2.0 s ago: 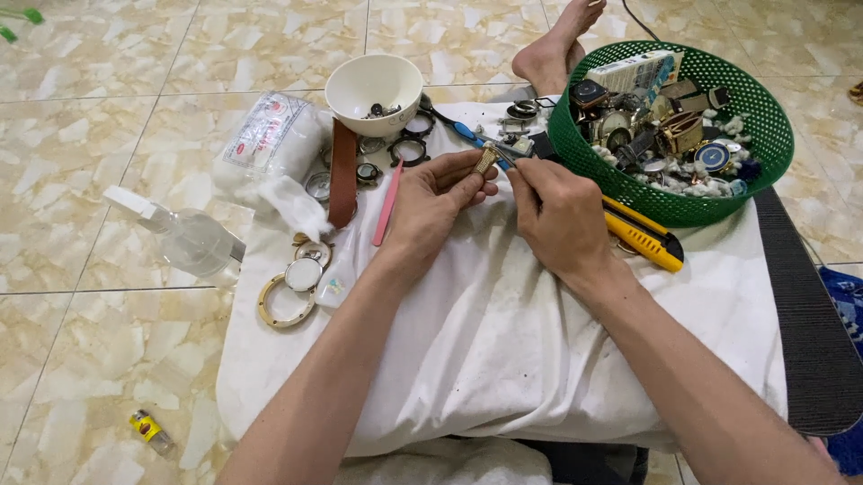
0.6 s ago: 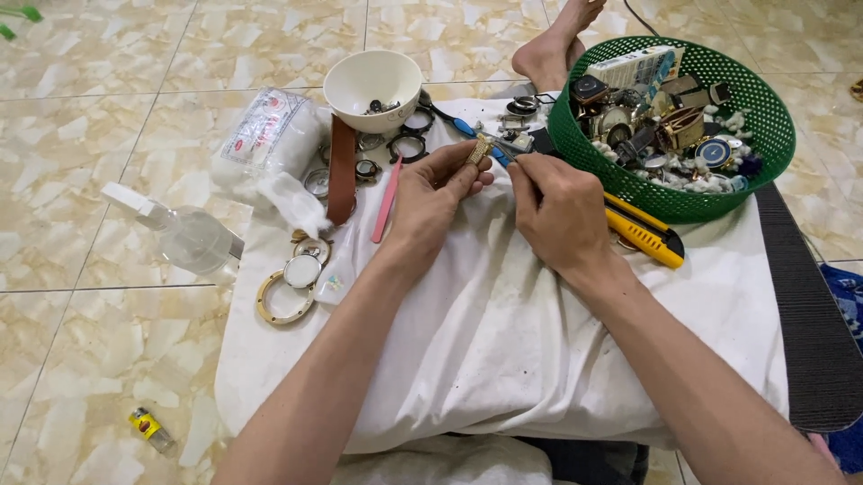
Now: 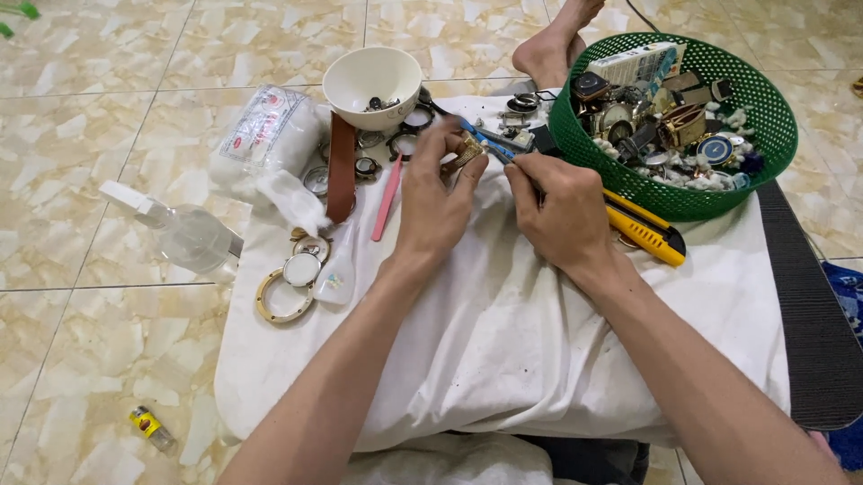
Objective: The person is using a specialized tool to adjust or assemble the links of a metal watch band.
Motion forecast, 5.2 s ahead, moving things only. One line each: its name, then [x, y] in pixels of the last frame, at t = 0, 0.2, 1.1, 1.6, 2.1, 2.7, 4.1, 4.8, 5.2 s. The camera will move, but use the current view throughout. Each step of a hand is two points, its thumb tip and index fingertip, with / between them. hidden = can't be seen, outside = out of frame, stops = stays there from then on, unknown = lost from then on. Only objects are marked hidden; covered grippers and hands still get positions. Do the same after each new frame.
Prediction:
left hand: [488, 150]/[470, 153] [483, 148]/[472, 147] [457, 102]/[473, 136] [457, 117]/[473, 146] [461, 117]/[473, 146] [475, 118]/[467, 150] [475, 128]/[475, 152] [466, 133]/[475, 144] [462, 129]/[474, 136]
right hand: [511, 159]/[508, 159] [511, 159]/[509, 156] [509, 158]/[505, 155] [511, 159]/[507, 155] [507, 162]/[504, 155] [507, 159]/[507, 153] [510, 155]/[507, 158] [502, 166]/[503, 160] [499, 179]/[495, 176]

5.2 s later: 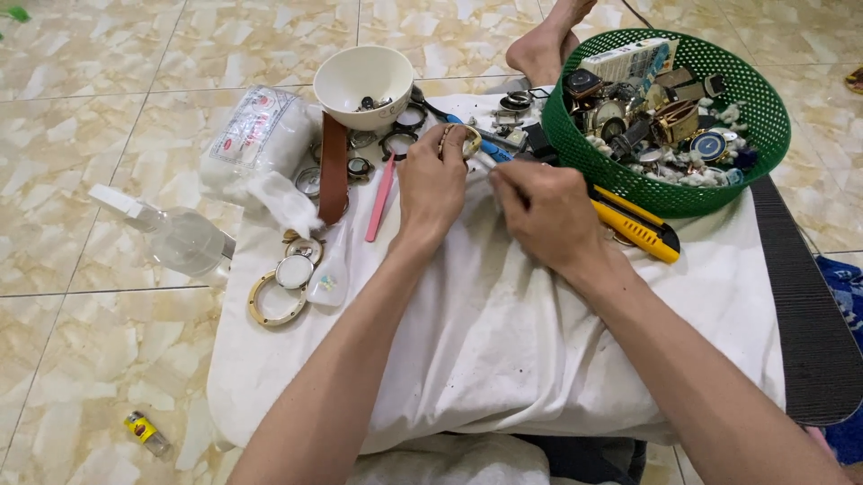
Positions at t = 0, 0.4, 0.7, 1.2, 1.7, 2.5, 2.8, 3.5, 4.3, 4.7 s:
left hand: [456, 128]/[468, 135] [459, 129]/[471, 134] [462, 132]/[471, 140] [462, 134]/[473, 145] [462, 132]/[472, 147] [460, 131]/[471, 145] [459, 133]/[470, 144] [458, 132]/[471, 140] [460, 129]/[468, 136] [477, 124]/[472, 138]
right hand: [494, 179]/[489, 176] [498, 165]/[492, 164] [493, 167]/[490, 164] [502, 162]/[496, 159] [505, 156]/[499, 160] [502, 160]/[494, 158] [498, 163]/[496, 161] [498, 163]/[493, 170] stops

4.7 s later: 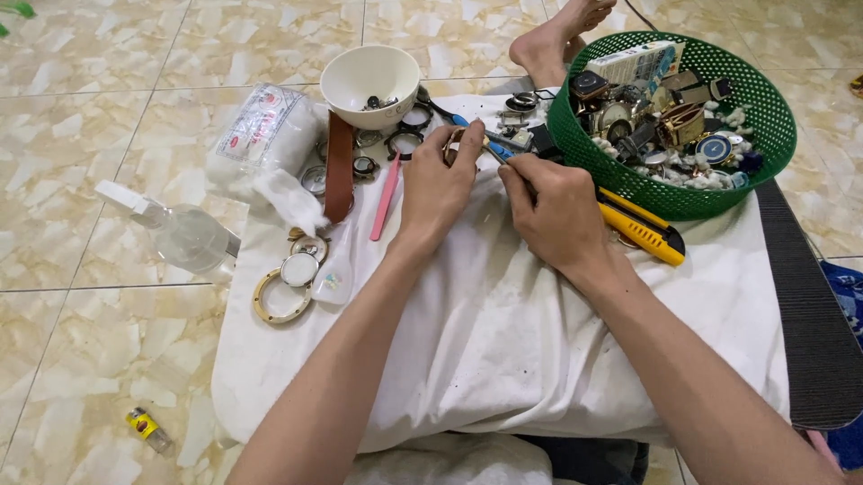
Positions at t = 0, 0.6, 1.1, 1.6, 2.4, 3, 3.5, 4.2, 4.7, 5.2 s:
left hand: [481, 124]/[475, 138] [475, 121]/[472, 154] [470, 121]/[471, 153] [471, 126]/[473, 153] [495, 142]/[485, 138] [493, 144]/[491, 135] [486, 138]/[491, 138] stops
right hand: [507, 162]/[502, 168] [504, 161]/[503, 162] [503, 165]/[501, 166] [503, 164]/[500, 171] [517, 153]/[511, 161] stops

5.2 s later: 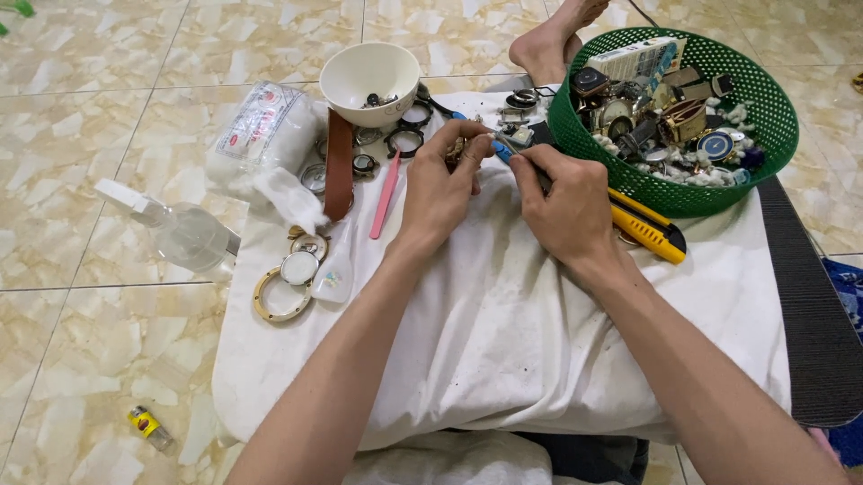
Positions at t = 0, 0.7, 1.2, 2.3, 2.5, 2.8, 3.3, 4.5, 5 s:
gold watch case: [457, 150] [459, 150] [459, 150] [468, 134] [468, 134] [474, 161] [474, 159] [462, 146] [463, 146]
slim metal hand tool: [508, 145] [508, 144] [508, 144] [506, 141] [505, 141] [509, 147] [505, 148] [494, 151] [495, 158]
left hand: [487, 138]/[493, 134] [488, 139]/[494, 135] [487, 139]/[495, 136] [471, 131]/[482, 122] [467, 126]/[488, 138] [470, 124]/[491, 148] [475, 134]/[498, 135] [469, 145]/[467, 150] [471, 155]/[474, 152]

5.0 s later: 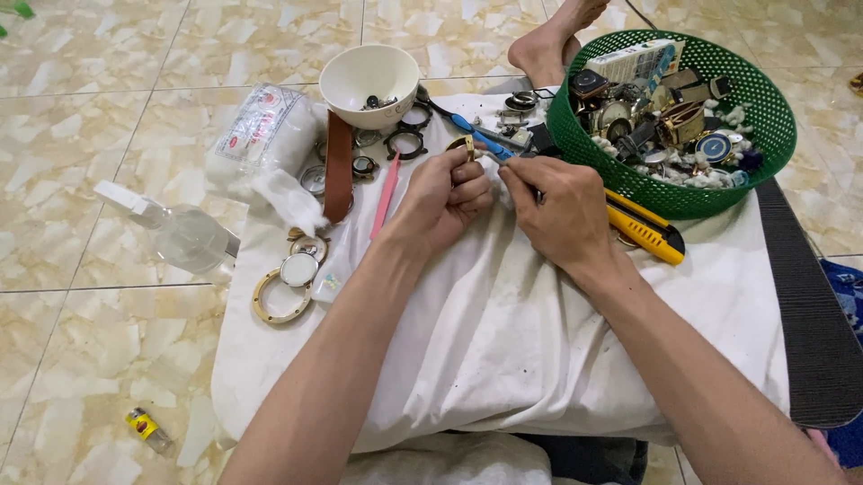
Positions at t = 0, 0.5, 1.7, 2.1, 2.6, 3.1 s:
slim metal hand tool: [494, 159] [500, 144] [508, 182] stops
yellow and black utility knife: [642, 228] [642, 228] [642, 228] [654, 227] [622, 222] [581, 217]
left hand: [470, 156]/[473, 153] [454, 133]/[470, 127] [435, 130]/[456, 111] [445, 139]/[451, 118] [450, 134]/[459, 116] [443, 125]/[468, 128]
right hand: [503, 162]/[500, 157] [509, 157]/[510, 152] [554, 184]/[540, 151] [529, 166]/[525, 159] [511, 152]/[503, 131] [513, 162]/[501, 144]

